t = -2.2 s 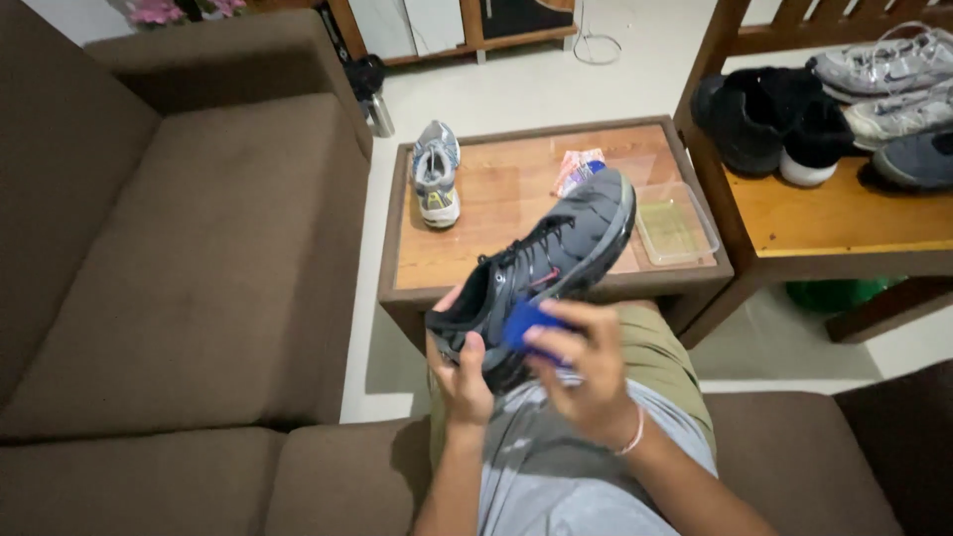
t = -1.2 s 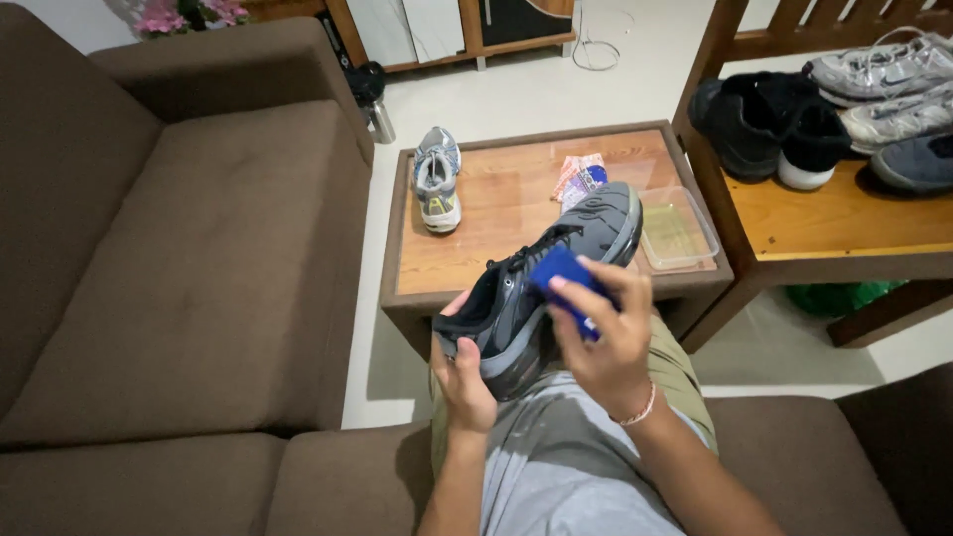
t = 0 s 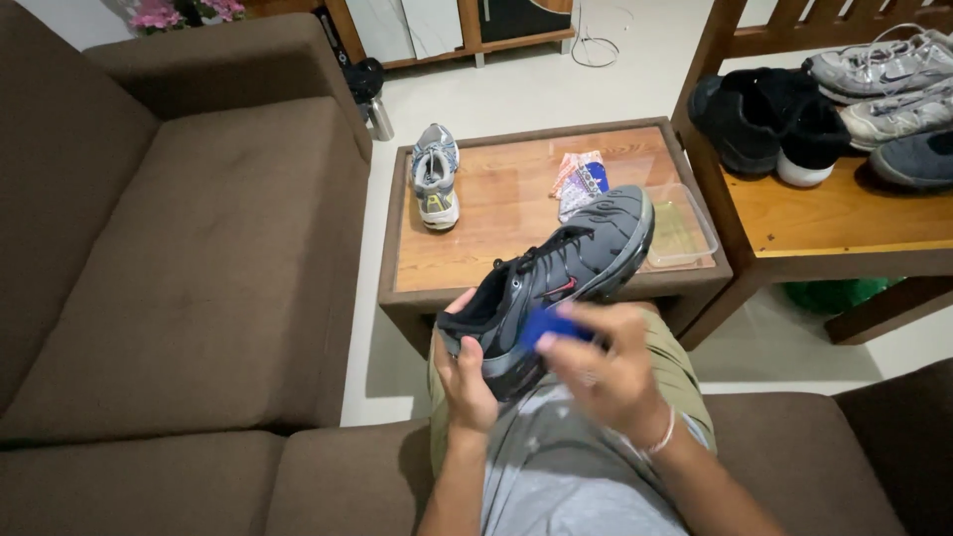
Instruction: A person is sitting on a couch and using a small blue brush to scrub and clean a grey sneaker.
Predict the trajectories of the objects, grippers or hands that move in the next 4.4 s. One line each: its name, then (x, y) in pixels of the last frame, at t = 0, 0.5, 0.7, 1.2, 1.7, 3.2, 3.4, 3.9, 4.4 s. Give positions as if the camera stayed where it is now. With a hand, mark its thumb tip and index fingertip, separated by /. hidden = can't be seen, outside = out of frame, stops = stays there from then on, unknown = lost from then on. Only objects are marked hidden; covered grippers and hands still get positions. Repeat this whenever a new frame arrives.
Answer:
dark grey sneaker with red logo: (548, 283) (548, 289) (544, 285) (552, 287) (545, 285) (528, 287) (514, 282) (520, 287) (522, 286)
small blue brush: (554, 332) (601, 296) (602, 288) (601, 305) (618, 277) (580, 298) (654, 212) (651, 218) (671, 211)
right hand: (555, 357)/(544, 346) (584, 314)/(587, 297) (587, 307)/(595, 285) (586, 318)/(604, 300) (609, 286)/(621, 262) (571, 314)/(577, 294) (639, 223)/(649, 206) (649, 229)/(653, 210) (665, 216)/(674, 200)

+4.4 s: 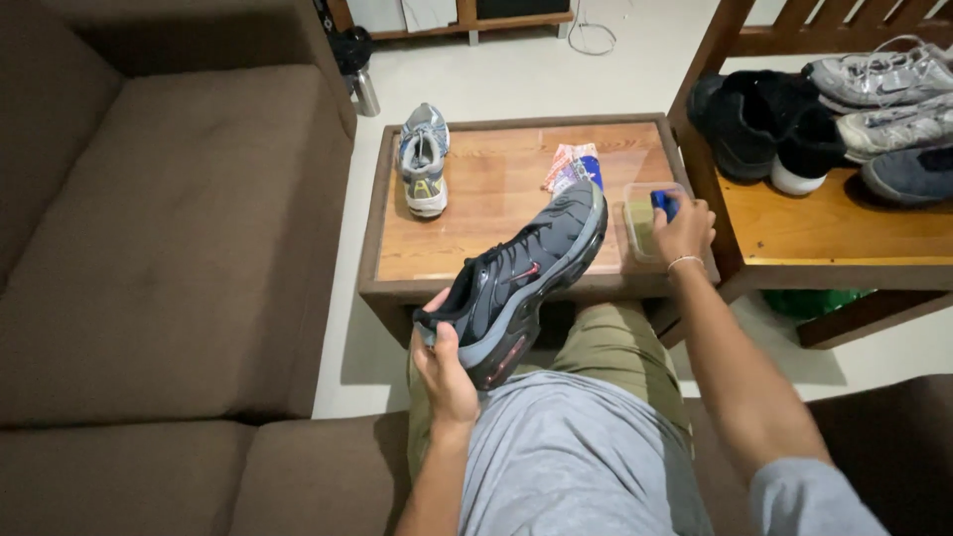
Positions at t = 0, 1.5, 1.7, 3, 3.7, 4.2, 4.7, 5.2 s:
dark grey sneaker with red logo: (515, 280) (532, 292) (531, 292) (530, 306) (527, 302) (527, 296) (467, 272) (499, 278)
small blue brush: (664, 205) (643, 248) (602, 284) (630, 255) (642, 249) (647, 233) (654, 179) (681, 178)
left hand: (450, 317)/(455, 287) (462, 335)/(466, 295) (459, 331)/(467, 291) (464, 356)/(463, 312) (472, 382)/(462, 319) (467, 382)/(453, 317) (407, 356)/(393, 303) (446, 361)/(433, 303)
right hand: (658, 211)/(668, 195) (621, 261)/(638, 236) (585, 294)/(595, 267) (607, 266)/(618, 241) (620, 265)/(631, 240) (623, 245)/(639, 220) (635, 195)/(656, 173) (668, 184)/(686, 159)

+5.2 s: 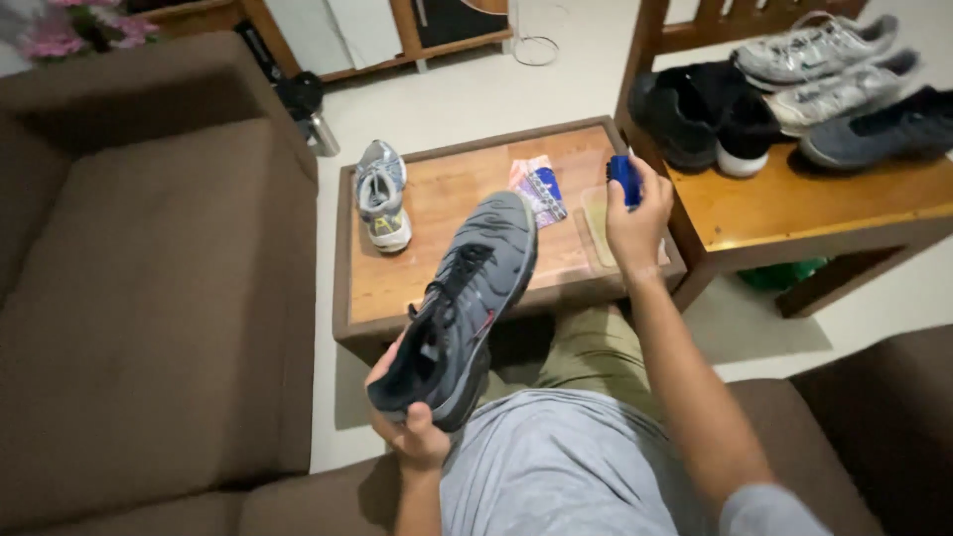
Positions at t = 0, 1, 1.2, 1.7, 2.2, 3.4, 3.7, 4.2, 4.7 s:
dark grey sneaker with red logo: (459, 310) (505, 337) (506, 337) (503, 324) (498, 318) (493, 317) stops
small blue brush: (624, 180) (541, 271) (578, 205) (600, 269) (546, 315) (549, 321) (547, 317) (559, 302) (538, 332)
left hand: (416, 404)/(399, 345) (485, 458)/(454, 402) (485, 455)/(450, 401) (437, 402)/(436, 348) (434, 377)/(433, 339) (418, 376)/(424, 335) (419, 383)/(424, 339) (444, 389)/(434, 342) (447, 395)/(435, 339)
right hand: (613, 187)/(625, 161) (544, 279)/(533, 240) (560, 226)/(558, 190) (578, 287)/(588, 257) (531, 336)/(539, 305) (530, 340)/(541, 315) (527, 334)/(536, 322) (539, 318)/(551, 291) (528, 347)/(537, 321)

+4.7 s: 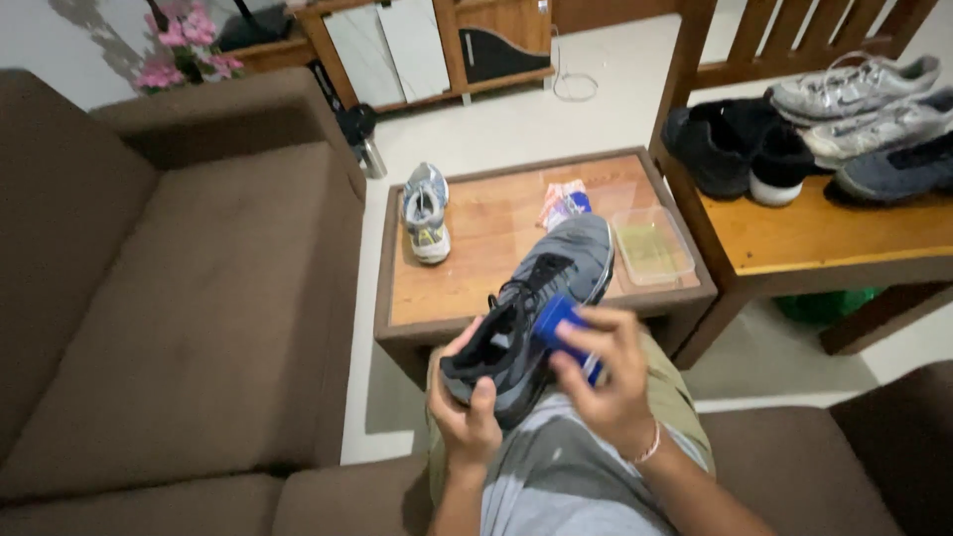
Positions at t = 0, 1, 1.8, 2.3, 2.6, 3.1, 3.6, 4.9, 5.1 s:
dark grey sneaker with red logo: (526, 316) (522, 313) (525, 325) (534, 316) (535, 318) (529, 320) (518, 329) (532, 332) (535, 333)
small blue brush: (569, 333) (564, 329) (583, 326) (606, 306) (586, 340) (630, 263) (622, 289) (590, 321) (582, 329)
left hand: (484, 379)/(474, 333) (450, 370)/(456, 336) (459, 382)/(461, 341) (492, 414)/(473, 357) (494, 420)/(472, 365) (483, 417)/(463, 361) (446, 388)/(454, 349) (458, 366)/(470, 334) (452, 366)/(465, 339)
right hand: (559, 348)/(568, 322) (551, 353)/(559, 341) (571, 336)/(584, 317) (588, 324)/(598, 301) (575, 352)/(584, 327) (614, 282)/(627, 261) (602, 301)/(613, 280) (576, 342)/(576, 322) (576, 345)/(573, 330)

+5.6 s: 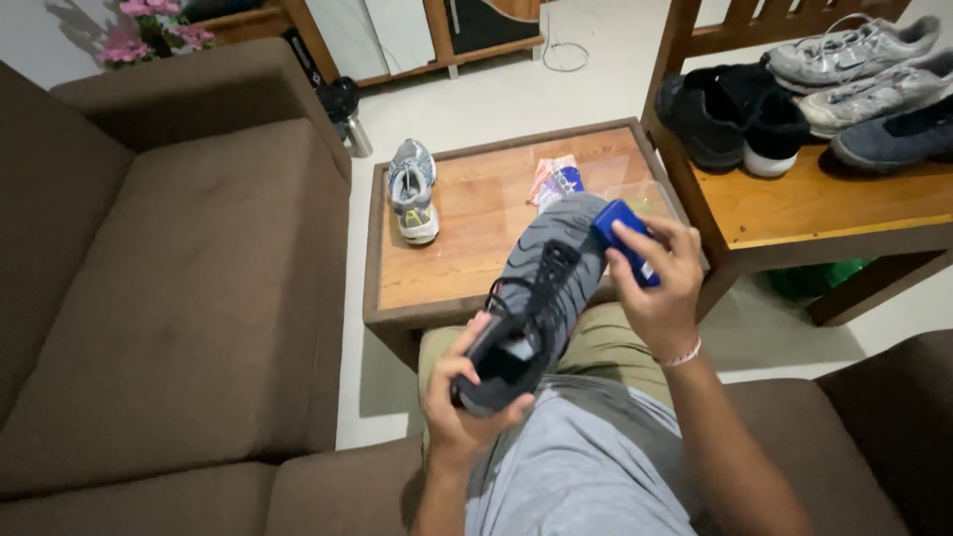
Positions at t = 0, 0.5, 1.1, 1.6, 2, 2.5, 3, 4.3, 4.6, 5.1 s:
dark grey sneaker with red logo: (536, 301) (545, 319) (531, 317) (527, 312) (523, 316) (522, 316) (522, 310) (518, 317) (519, 316) (523, 309)
small blue brush: (627, 241) (617, 235) (559, 271) (581, 219) (583, 228) (569, 250) (552, 272) (528, 286) (525, 278) (563, 275)
left hand: (528, 394)/(476, 381) (535, 430)/(523, 417) (531, 393)/(521, 410) (537, 396)/(520, 416) (540, 405)/(525, 426) (545, 407)/(533, 426) (547, 404)/(531, 430) (542, 405)/(538, 421) (545, 401)/(540, 419) (515, 402)/(477, 413)
right hand: (611, 253)/(619, 227) (599, 248)/(605, 222) (555, 288)/(549, 258) (563, 244)/(559, 217) (565, 251)/(559, 224) (557, 264)/(544, 242) (549, 282)/(542, 257) (526, 300)/(511, 276) (531, 280)/(512, 259) (557, 291)/(546, 265)

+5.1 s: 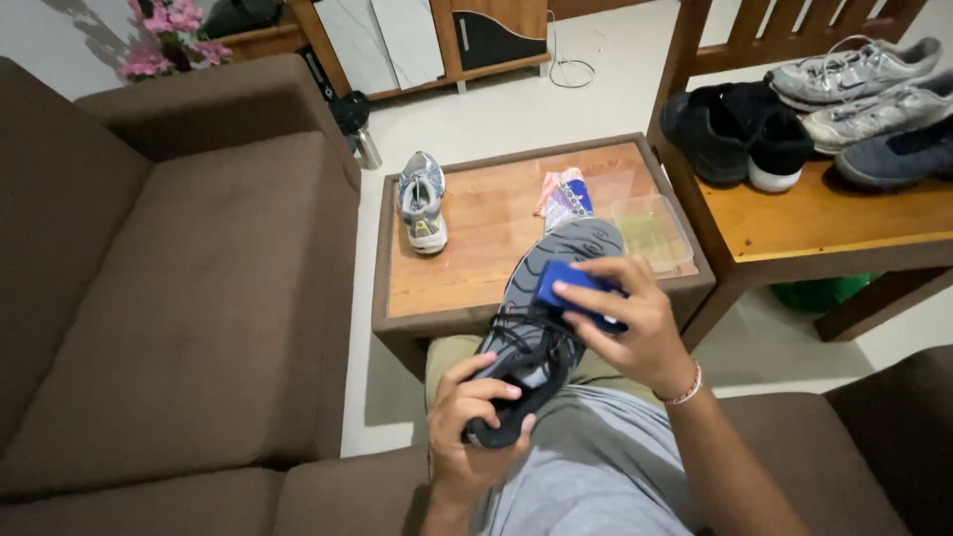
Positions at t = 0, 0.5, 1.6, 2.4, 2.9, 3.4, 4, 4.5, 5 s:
dark grey sneaker with red logo: (541, 325) (540, 305) (525, 289) (530, 291) (514, 305) (512, 303) (513, 277) (533, 263) (540, 241)
small blue brush: (579, 293) (599, 285) (525, 354) (523, 359) (544, 331) (554, 317) (523, 198) (561, 181) (530, 258)
left hand: (531, 417)/(494, 427) (511, 365)/(480, 378) (468, 329)/(460, 353) (476, 332)/(468, 356) (447, 347)/(477, 364) (463, 309)/(488, 314) (516, 270)/(497, 243) (557, 293)/(529, 216) (469, 255)/(471, 264)
right hand: (573, 308)/(563, 283) (586, 297)/(590, 270) (522, 365)/(514, 340) (524, 369)/(517, 350) (533, 360)/(523, 335) (545, 329)/(541, 303) (514, 211)/(513, 185) (552, 191)/(562, 166) (518, 269)/(518, 242)

